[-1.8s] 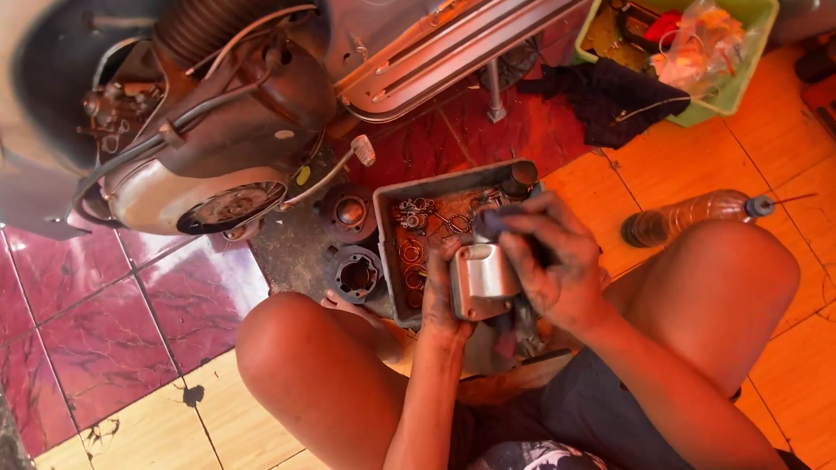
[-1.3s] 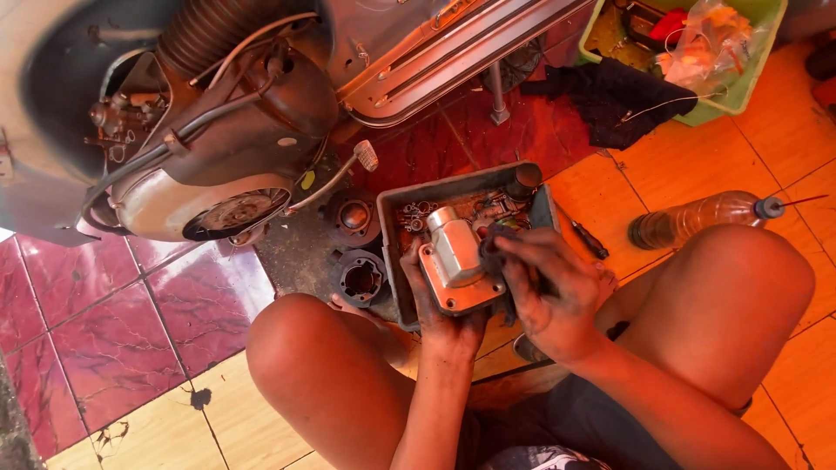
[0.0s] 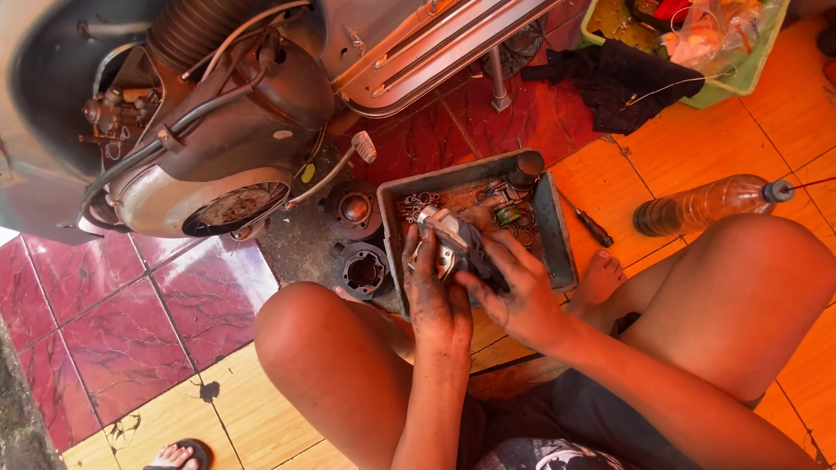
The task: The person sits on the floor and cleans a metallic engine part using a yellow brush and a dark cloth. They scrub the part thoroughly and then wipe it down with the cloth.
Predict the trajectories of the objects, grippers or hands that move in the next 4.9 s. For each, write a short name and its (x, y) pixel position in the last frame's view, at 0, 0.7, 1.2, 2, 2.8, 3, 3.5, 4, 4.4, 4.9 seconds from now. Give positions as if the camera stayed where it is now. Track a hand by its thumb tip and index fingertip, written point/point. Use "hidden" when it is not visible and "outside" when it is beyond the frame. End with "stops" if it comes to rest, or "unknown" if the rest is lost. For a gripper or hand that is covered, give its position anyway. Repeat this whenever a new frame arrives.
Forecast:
metal engine intake part with reed valve: (441, 242) (451, 258) (440, 266) (428, 255) (454, 259) (449, 258) (427, 252) (418, 256) (431, 257) (449, 259)
dark blue and brown wiping cloth: (486, 265) (511, 266) (489, 301) (476, 243) (514, 231) (499, 222) (484, 293) (474, 309) (470, 271) (495, 254)
left hand: (429, 234)/(415, 225) (401, 247)/(421, 227) (402, 257)/(411, 236) (385, 235)/(424, 229) (436, 230)/(452, 231) (417, 248)/(433, 244) (389, 244)/(408, 237) (385, 262)/(409, 231) (415, 251)/(409, 243) (419, 242)/(430, 223)
right hand: (457, 268)/(463, 239) (506, 226)/(490, 229) (475, 290)/(473, 281) (474, 278)/(451, 270) (511, 299)/(478, 264) (499, 287)/(472, 264) (467, 300)/(456, 292) (485, 296)/(458, 281) (492, 279)/(462, 246) (520, 268)/(507, 245)

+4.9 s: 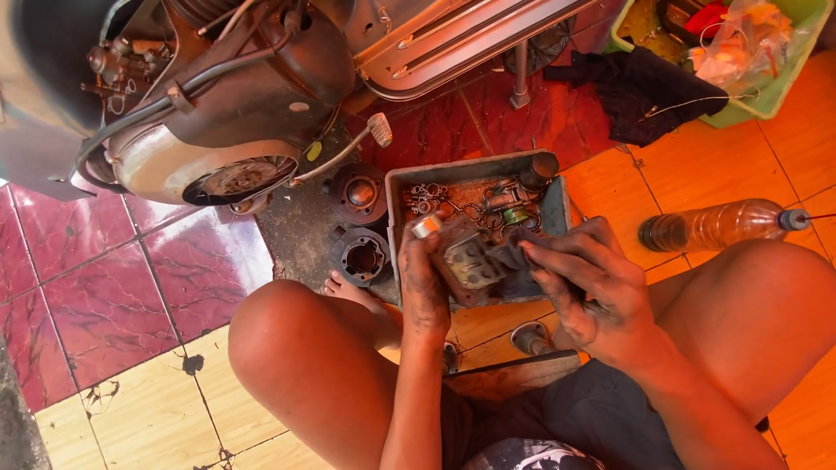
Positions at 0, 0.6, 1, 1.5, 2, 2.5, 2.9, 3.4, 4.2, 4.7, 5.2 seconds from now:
metal engine intake part with reed valve: (460, 256) (445, 244) (443, 252) (442, 249) (472, 265) (467, 266) (473, 257) (471, 257) (476, 247) (489, 274) (519, 325)
dark blue and brown wiping cloth: (515, 256) (501, 283) (487, 263) (484, 261) (535, 291) (494, 308) (488, 279) (485, 273) (525, 295) (568, 275) (563, 271)
left hand: (431, 235)/(443, 217) (425, 218)/(408, 212) (446, 232)/(415, 226) (439, 227)/(419, 224) (432, 239)/(472, 213) (440, 237)/(489, 230) (447, 234)/(478, 213) (441, 229)/(476, 211) (450, 231)/(463, 202) (459, 246)/(492, 224) (503, 291)/(543, 270)
right hand: (540, 273)/(528, 248) (524, 292)/(503, 274) (503, 287)/(482, 259) (499, 290)/(484, 262) (533, 278)/(506, 268) (496, 324)/(475, 300) (490, 316)/(472, 273) (497, 312)/(485, 274) (535, 280)/(508, 249) (600, 277)/(591, 248) (575, 297)/(574, 272)

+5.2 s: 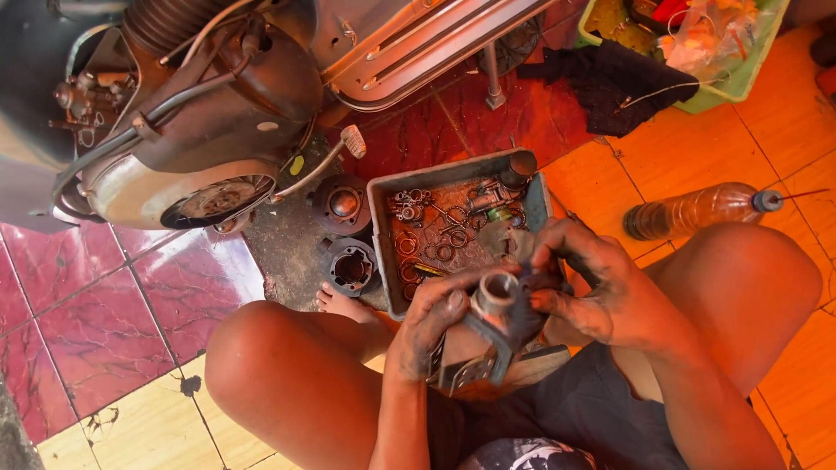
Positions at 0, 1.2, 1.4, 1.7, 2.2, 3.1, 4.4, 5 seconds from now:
metal engine intake part with reed valve: (486, 329) (471, 324) (496, 323) (479, 287) (467, 305) (484, 296) (470, 317) (477, 300)
dark blue and brown wiping cloth: (528, 272) (530, 286) (553, 292) (561, 280) (570, 313) (553, 326) (559, 276) (553, 280)
left hand: (466, 297)/(508, 272) (497, 327)/(476, 268) (429, 285)/(464, 224) (443, 280)/(471, 252) (412, 302)/(455, 261) (478, 317)/(479, 258) (468, 339)/(431, 273) (492, 322)/(453, 280)
right hand: (538, 297)/(540, 271) (528, 330)/(501, 326) (578, 348)/(540, 308) (532, 338)/(528, 313) (623, 349)/(600, 321) (582, 345)/(564, 313) (554, 320)/(547, 320) (523, 309)/(532, 301)

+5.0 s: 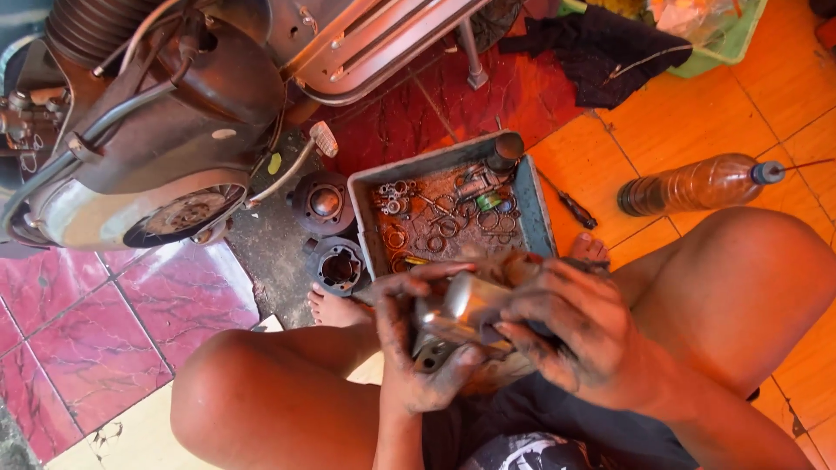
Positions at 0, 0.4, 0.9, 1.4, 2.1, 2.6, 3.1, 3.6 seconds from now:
metal engine intake part with reed valve: (455, 320) (491, 333) (460, 322) (453, 281) (478, 280) (422, 264) (435, 192) (429, 188)
dark blue and brown wiping cloth: (536, 294) (550, 263) (541, 297) (532, 298) (526, 306) (622, 273) (667, 310) (674, 306)
left hand: (470, 349)/(428, 299) (525, 357)/(475, 292) (422, 328)/(429, 270) (408, 284)/(426, 248) (443, 266)/(448, 250) (406, 253)/(414, 253) (429, 172)/(427, 194) (413, 215)/(414, 215)
right hand: (504, 329)/(514, 317) (499, 296)/(503, 291) (525, 301)/(523, 302) (509, 293)/(511, 284) (521, 301)/(511, 279) (672, 295)/(677, 271) (731, 302)/(720, 298) (729, 309)/(753, 258)

